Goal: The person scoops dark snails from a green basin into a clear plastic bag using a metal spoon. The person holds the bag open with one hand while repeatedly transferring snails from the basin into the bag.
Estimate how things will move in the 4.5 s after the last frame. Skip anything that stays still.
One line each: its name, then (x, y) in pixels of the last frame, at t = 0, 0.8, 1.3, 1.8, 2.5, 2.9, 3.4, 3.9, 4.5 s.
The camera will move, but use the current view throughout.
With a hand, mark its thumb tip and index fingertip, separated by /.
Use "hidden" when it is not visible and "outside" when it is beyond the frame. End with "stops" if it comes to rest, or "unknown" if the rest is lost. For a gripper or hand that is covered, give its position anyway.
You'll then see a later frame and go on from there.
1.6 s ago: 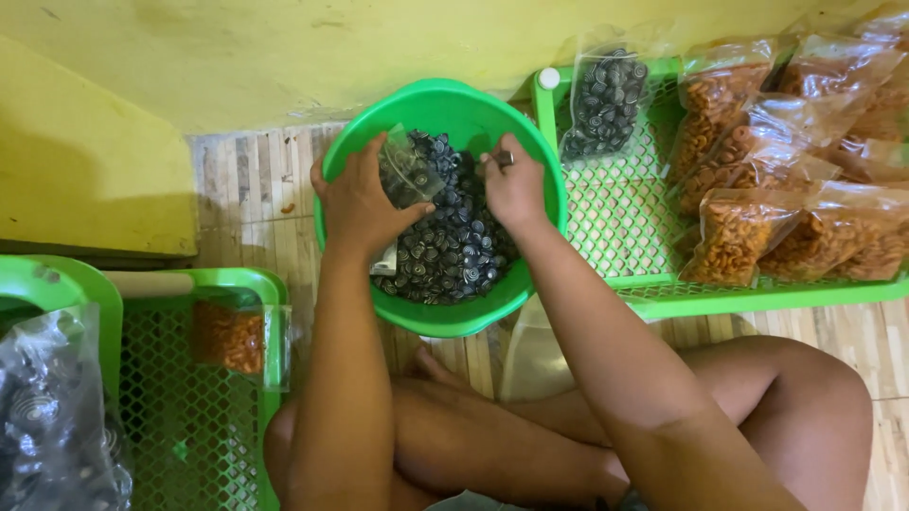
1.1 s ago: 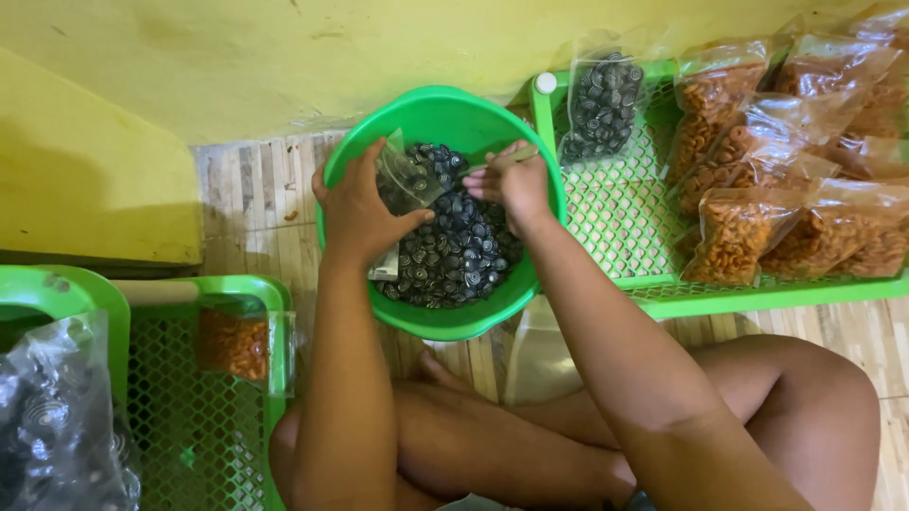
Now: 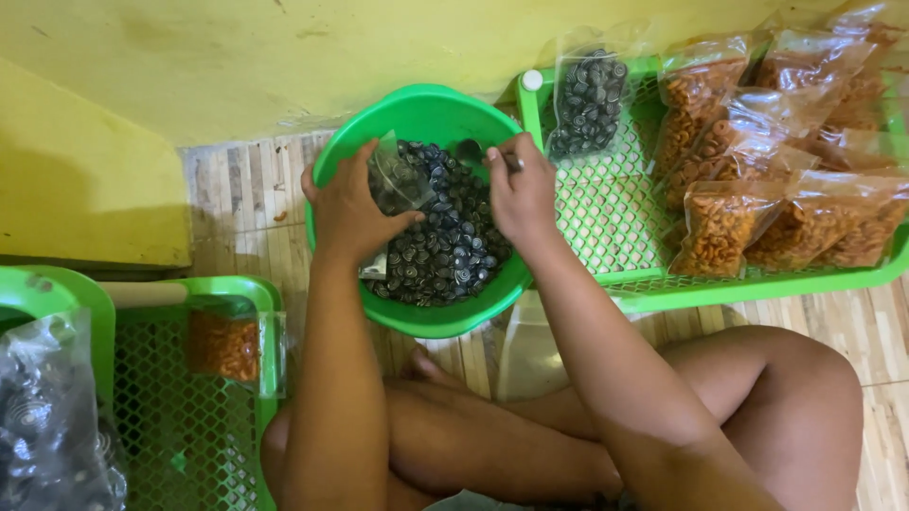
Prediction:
metal spoon: (489, 158) (472, 175) (495, 146) (483, 155) (476, 176) (476, 170) (467, 155) (492, 148) (473, 170)
right hand: (492, 148)/(496, 156) (478, 159)/(477, 165) (521, 130)/(522, 137) (498, 148)/(491, 160) (464, 176)/(473, 182) (489, 152)/(486, 158) (483, 139)/(484, 150) (492, 144)/(499, 152) (489, 150)/(486, 158)

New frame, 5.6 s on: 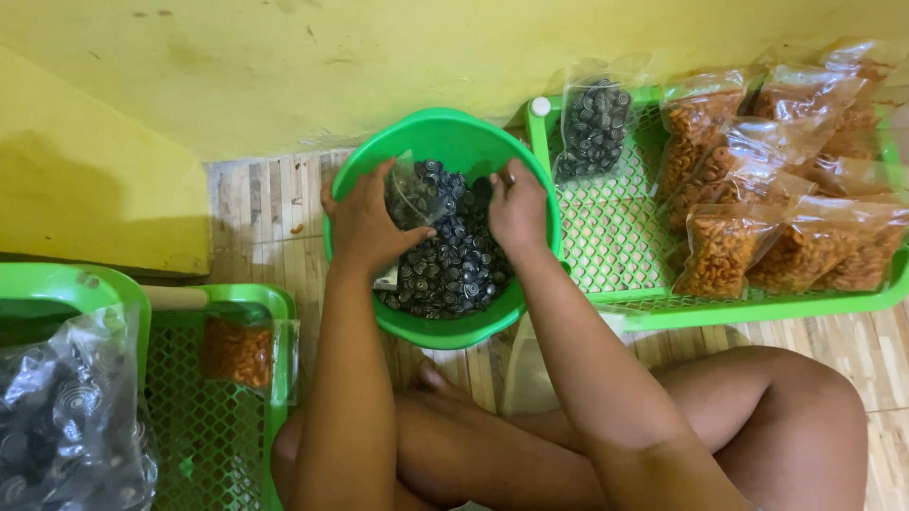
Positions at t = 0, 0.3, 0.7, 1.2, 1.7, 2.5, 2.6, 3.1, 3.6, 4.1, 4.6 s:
metal spoon: (496, 182) (486, 193) (481, 185) (468, 175) (499, 179) (492, 185) (498, 177) (462, 172) (498, 177) (486, 193) (483, 186)
right hand: (493, 177)/(498, 186) (480, 185)/(483, 192) (504, 165)/(502, 171) (480, 165)/(482, 173) (498, 174)/(503, 178) (510, 169)/(510, 174) (526, 158)/(526, 163) (469, 167)/(469, 172) (497, 171)/(506, 177) (486, 180)/(487, 185) (501, 168)/(502, 173)

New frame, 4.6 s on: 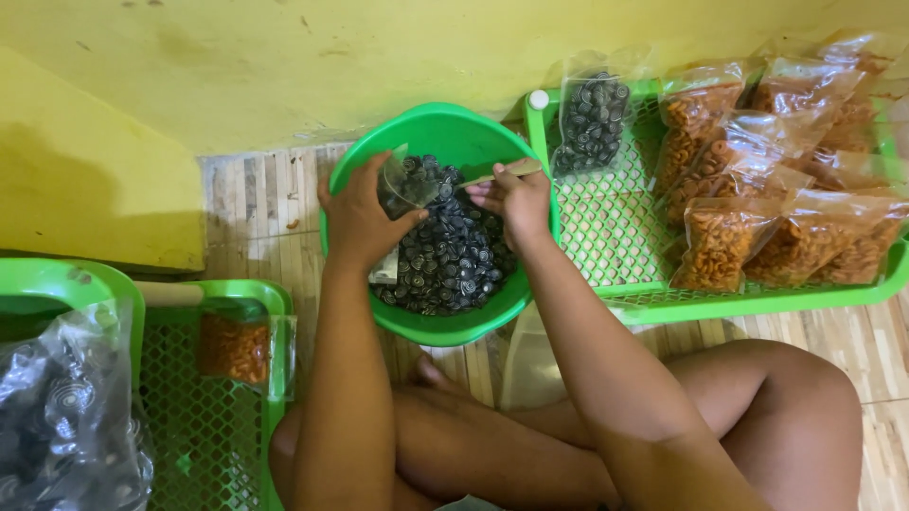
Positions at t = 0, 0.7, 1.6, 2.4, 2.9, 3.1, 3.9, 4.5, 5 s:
metal spoon: (480, 180) (474, 157) (494, 177) (489, 173) (486, 149) (451, 171) (488, 178) (484, 185) (510, 168)
right hand: (498, 162)/(499, 168) (490, 140)/(494, 143) (488, 174)/(494, 182) (508, 156)/(509, 160) (511, 132)/(512, 136) (449, 163)/(453, 174) (486, 176)/(495, 183) (487, 174)/(490, 179) (531, 149)/(534, 153)

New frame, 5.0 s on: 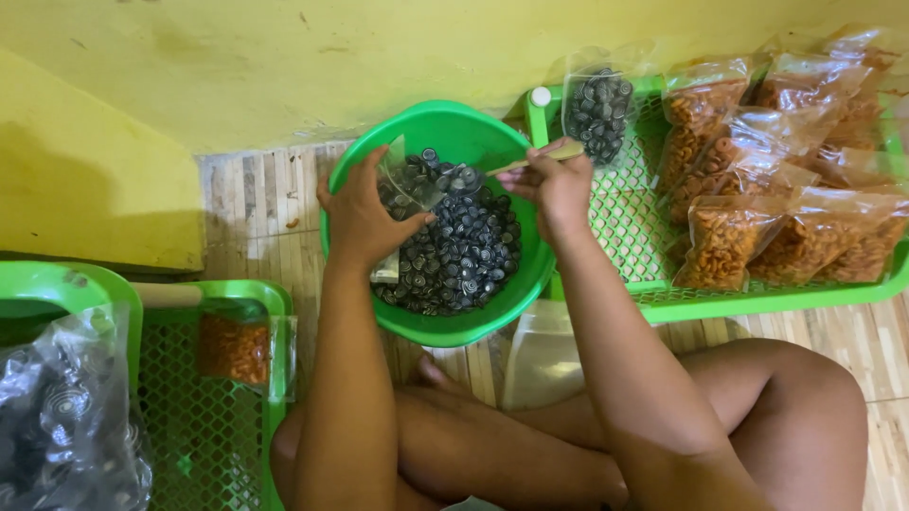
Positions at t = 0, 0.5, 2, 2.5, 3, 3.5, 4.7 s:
metal spoon: (511, 166) (475, 158) (482, 181) (488, 161) (494, 157) (491, 186) (506, 156)
right hand: (533, 147)/(536, 151) (485, 139)/(489, 143) (495, 162)/(497, 169) (513, 149)/(515, 155) (507, 154)/(507, 162) (479, 182)/(486, 189) (531, 142)/(536, 146)

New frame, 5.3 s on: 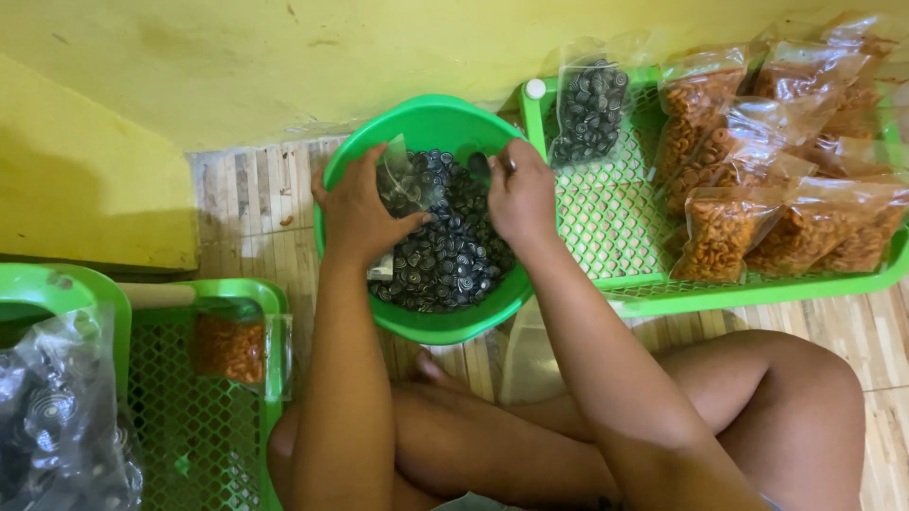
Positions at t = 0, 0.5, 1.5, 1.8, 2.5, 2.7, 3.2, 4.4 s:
metal spoon: (493, 165) (491, 180) (493, 152) (456, 170) (486, 176) (489, 180) (483, 176) (489, 165)
right hand: (493, 159)/(501, 164) (477, 178)/(485, 183) (517, 139)/(521, 145) (453, 163)/(456, 171) (482, 176)/(492, 181) (483, 177)/(490, 185) (492, 160)/(496, 164) (487, 161)/(496, 166)

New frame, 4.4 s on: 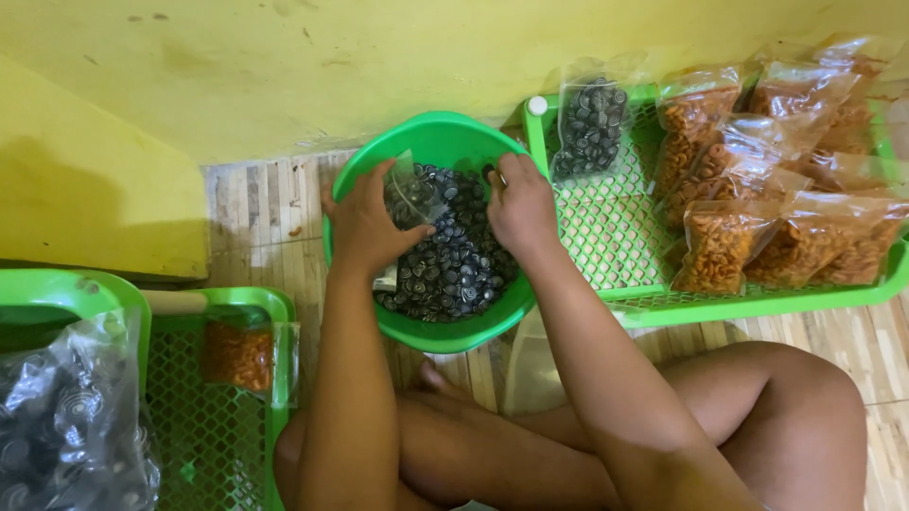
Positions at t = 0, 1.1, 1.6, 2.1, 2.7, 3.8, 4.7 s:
metal spoon: (494, 177) (502, 169) (445, 199) (498, 173) (485, 196) (478, 174) (498, 188)
right hand: (492, 173)/(500, 178) (526, 154)/(533, 156) (444, 191)/(448, 191) (500, 169)/(507, 179) (480, 191)/(485, 197) (489, 157)/(498, 163) (493, 183)/(502, 190)

